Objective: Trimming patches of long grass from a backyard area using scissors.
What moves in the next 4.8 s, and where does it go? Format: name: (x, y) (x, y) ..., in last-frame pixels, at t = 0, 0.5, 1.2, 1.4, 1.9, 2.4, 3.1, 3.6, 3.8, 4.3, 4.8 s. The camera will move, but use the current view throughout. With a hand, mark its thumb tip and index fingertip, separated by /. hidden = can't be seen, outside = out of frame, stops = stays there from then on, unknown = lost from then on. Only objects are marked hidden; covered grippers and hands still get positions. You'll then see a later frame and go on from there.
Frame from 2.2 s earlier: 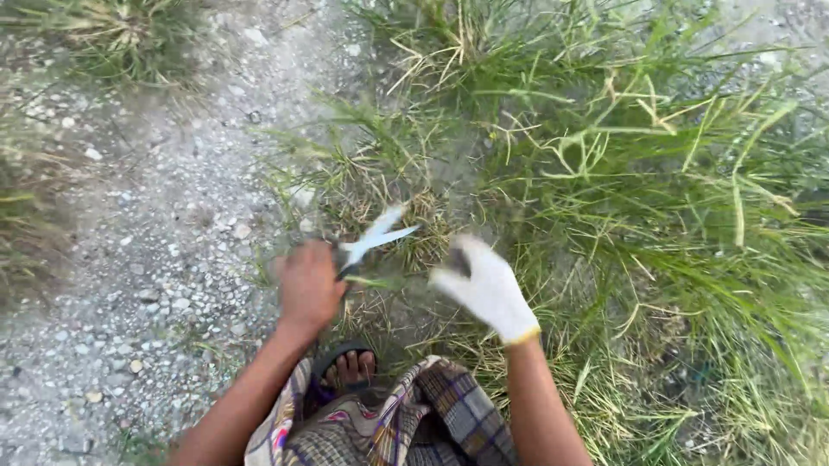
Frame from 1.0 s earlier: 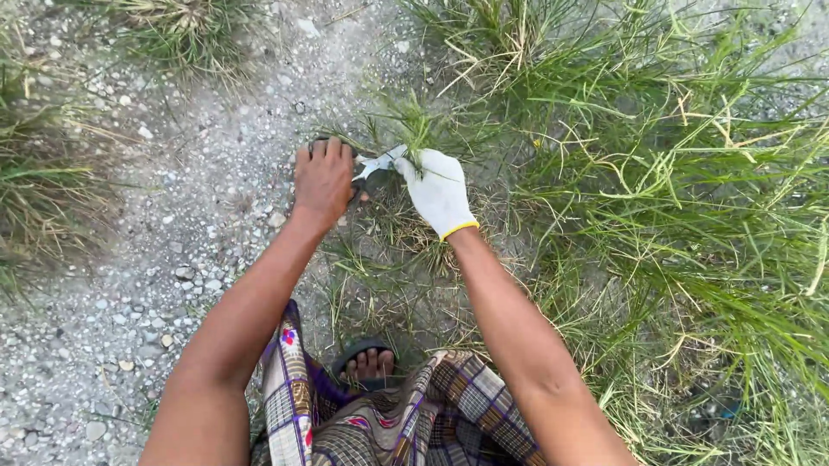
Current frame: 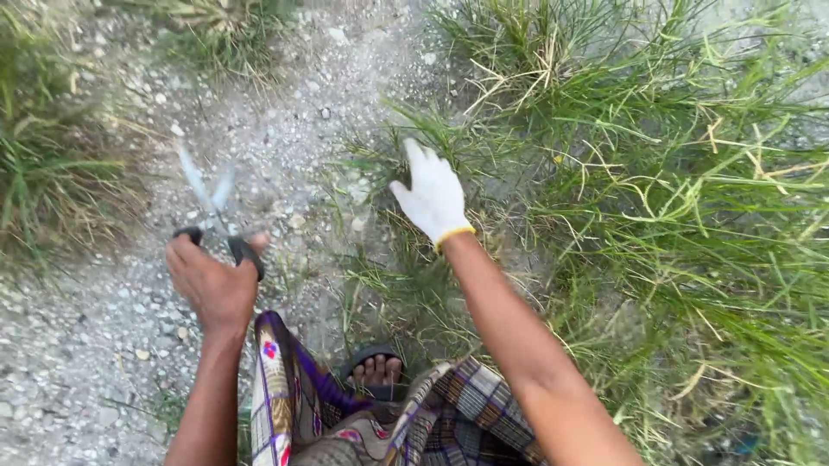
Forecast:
black-handled scissors: (216, 223) (302, 208) (374, 169) (374, 171) (364, 202) (400, 208) (449, 191) (409, 226) (370, 226) (401, 169) (365, 212)
thin bunch of grass blades: hidden hidden hidden hidden hidden (508, 183) (490, 212) (469, 265) (488, 251) (501, 228) hidden
left hand: (262, 241)/(195, 239) (328, 246)/(277, 215) (359, 204)/(345, 163) (362, 197)/(349, 173) (361, 225)/(338, 208) (390, 245)/(372, 199) (427, 216)/(422, 183) (394, 255)/(379, 229) (365, 263)/(340, 225) (384, 188)/(375, 164) (360, 237)/(339, 222)
right hand: (392, 181)/(412, 135) (383, 180)/(385, 167) (396, 161)/(396, 154) (395, 165)/(390, 157) (435, 172)/(470, 143) (487, 180)/(486, 177) (480, 199)/(480, 189) (456, 256)/(454, 246) (467, 238)/(466, 230) (478, 204)/(477, 199) (457, 223)/(478, 188)

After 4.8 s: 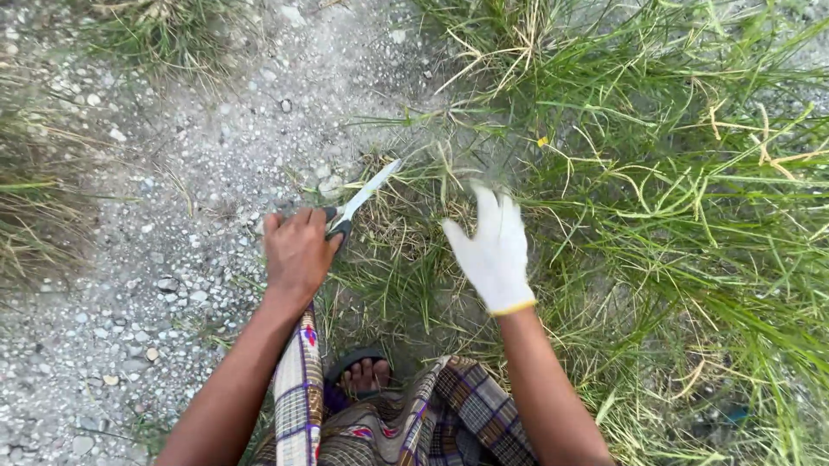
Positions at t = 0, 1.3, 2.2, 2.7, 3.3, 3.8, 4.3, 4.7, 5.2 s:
black-handled scissors: (347, 212) (335, 249) (330, 230) (380, 142) (446, 126) (430, 114) (442, 128) (343, 238) (270, 238)
handful of long grass: hidden hidden hidden (520, 95) (535, 103) (492, 102) (484, 135) (403, 331) hidden
left hand: (343, 239)/(320, 224) (331, 277)/(312, 259) (361, 267)/(300, 230) (362, 177)/(342, 139) (409, 129)/(415, 109) (403, 146)/(395, 96) (408, 137)/(413, 111) (336, 262)/(316, 246) (306, 266)/(241, 250)
right hand: (447, 226)/(468, 188) (431, 311)/(442, 315) (438, 164)/(463, 131) (498, 97)/(508, 101) (505, 114)/(501, 113) (490, 113)/(498, 113) (488, 136)/(496, 136) (419, 331)/(424, 337) (491, 264)/(479, 222)

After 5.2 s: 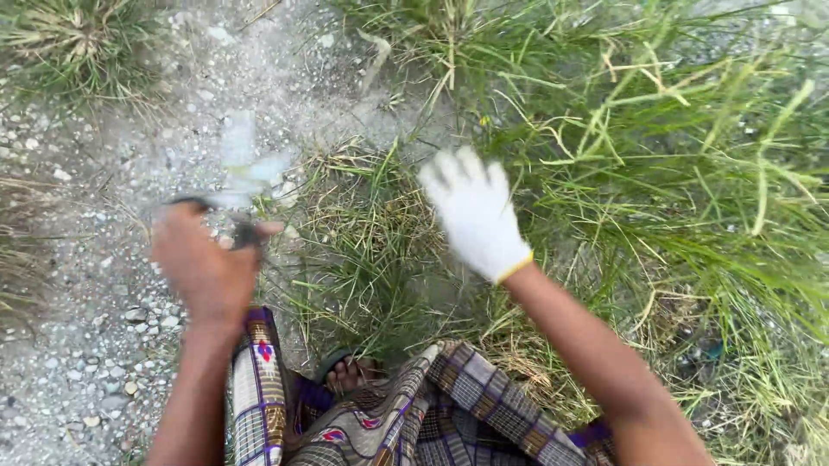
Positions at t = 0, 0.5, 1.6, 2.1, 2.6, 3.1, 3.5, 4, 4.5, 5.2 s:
black-handled scissors: (233, 198) (431, 174) (450, 172) (435, 193) (435, 178) (418, 192) (433, 190) (436, 191) (450, 197) (456, 186)
left hand: (272, 223)/(206, 210) (407, 170)/(400, 155) (424, 180)/(422, 182) (407, 215)/(411, 221) (406, 194)/(409, 189) (405, 229)/(406, 156) (414, 225)/(416, 171) (410, 211)/(416, 166) (423, 205)/(435, 171) (432, 209)/(434, 162)
right hand: (445, 207)/(428, 167) (504, 178)/(517, 182) (490, 196)/(509, 204) (500, 260)/(509, 263) (459, 204)/(494, 217) (475, 216)/(484, 220) (483, 209)/(495, 214) (490, 210)/(490, 213) (484, 211)/(488, 218) (527, 199)/(530, 202)

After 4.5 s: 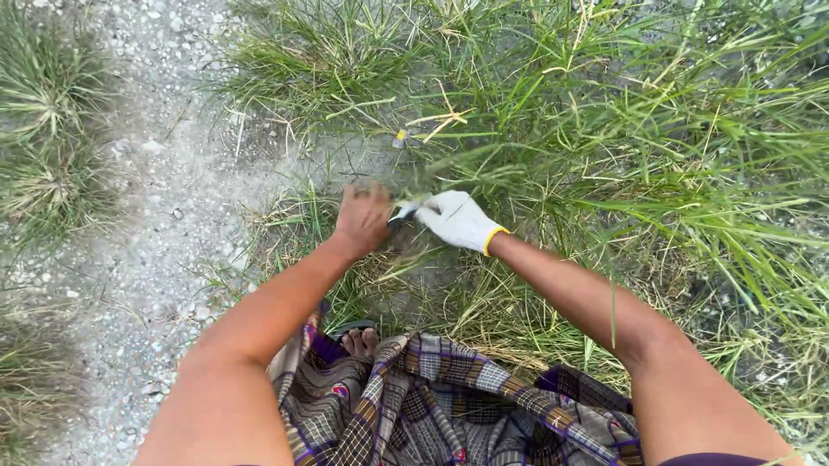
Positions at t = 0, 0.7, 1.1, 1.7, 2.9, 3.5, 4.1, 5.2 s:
black-handled scissors: (403, 210) (398, 198) (413, 200) (397, 212) (396, 183) (397, 181) (457, 184) hidden
left hand: (382, 224)/(382, 192) (385, 224)/(371, 185) (391, 204)/(394, 185) (369, 220)/(369, 214) (385, 209)/(367, 173) (380, 204)/(370, 168) (460, 191)/(447, 173) (456, 187)/(459, 156)
right hand: (417, 211)/(427, 216) (457, 189)/(462, 191) (449, 201)/(455, 201) (433, 343)/(441, 332) (439, 156)/(447, 159) (492, 184)/(499, 128) (506, 165)/(506, 168) (511, 163)/(506, 157)

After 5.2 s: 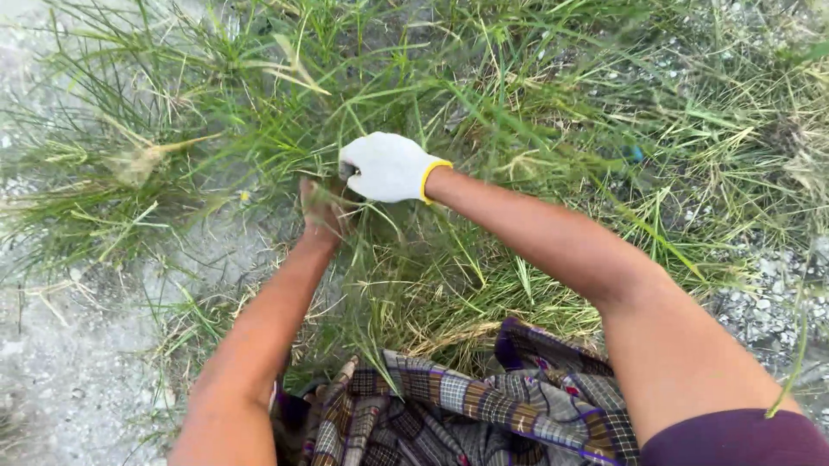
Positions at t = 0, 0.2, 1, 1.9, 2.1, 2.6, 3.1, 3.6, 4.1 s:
black-handled scissors: hidden hidden (361, 232) (322, 320) (314, 379) (303, 253) (337, 206) (348, 213) (340, 314)
left hand: (344, 208)/(333, 178) (333, 212)/(323, 193) (348, 235)/(345, 235) (326, 335)/(313, 342) (306, 401)/(301, 405) (312, 293)/(269, 260) (320, 220)/(315, 206) (326, 224)/(323, 227) (315, 350)/(306, 303)
right hand: (354, 180)/(350, 174) (375, 183)/(374, 178) (421, 279)/(416, 274) (383, 222)/(404, 178) (382, 197)/(416, 208) (395, 201)/(421, 200) (378, 205)/(386, 193) (375, 210)/(375, 205) (402, 312)/(425, 304)

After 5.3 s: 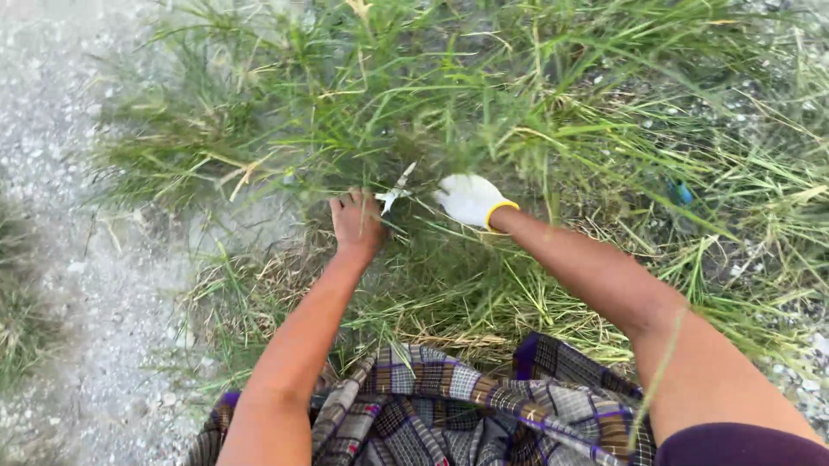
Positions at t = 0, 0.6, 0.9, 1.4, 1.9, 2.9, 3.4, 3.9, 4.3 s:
black-handled scissors: (390, 197) (396, 198) (393, 206) (386, 209) (410, 229) (458, 198) (410, 196) (407, 203) (394, 210)
left hand: (377, 208)/(363, 187) (384, 226)/(368, 190) (390, 228)/(380, 211) (367, 235)/(360, 218) (398, 261)/(378, 233) (441, 206)/(448, 188) (415, 218)/(387, 206) (421, 231)/(383, 217) (409, 238)/(375, 225)
right hand: (438, 197)/(447, 199) (424, 202)/(429, 197) (425, 222)/(428, 222) (462, 211)/(497, 202) (436, 156)/(439, 150) (474, 213)/(463, 202) (510, 346)/(473, 307) (474, 161)/(489, 142) (465, 127)/(474, 107)

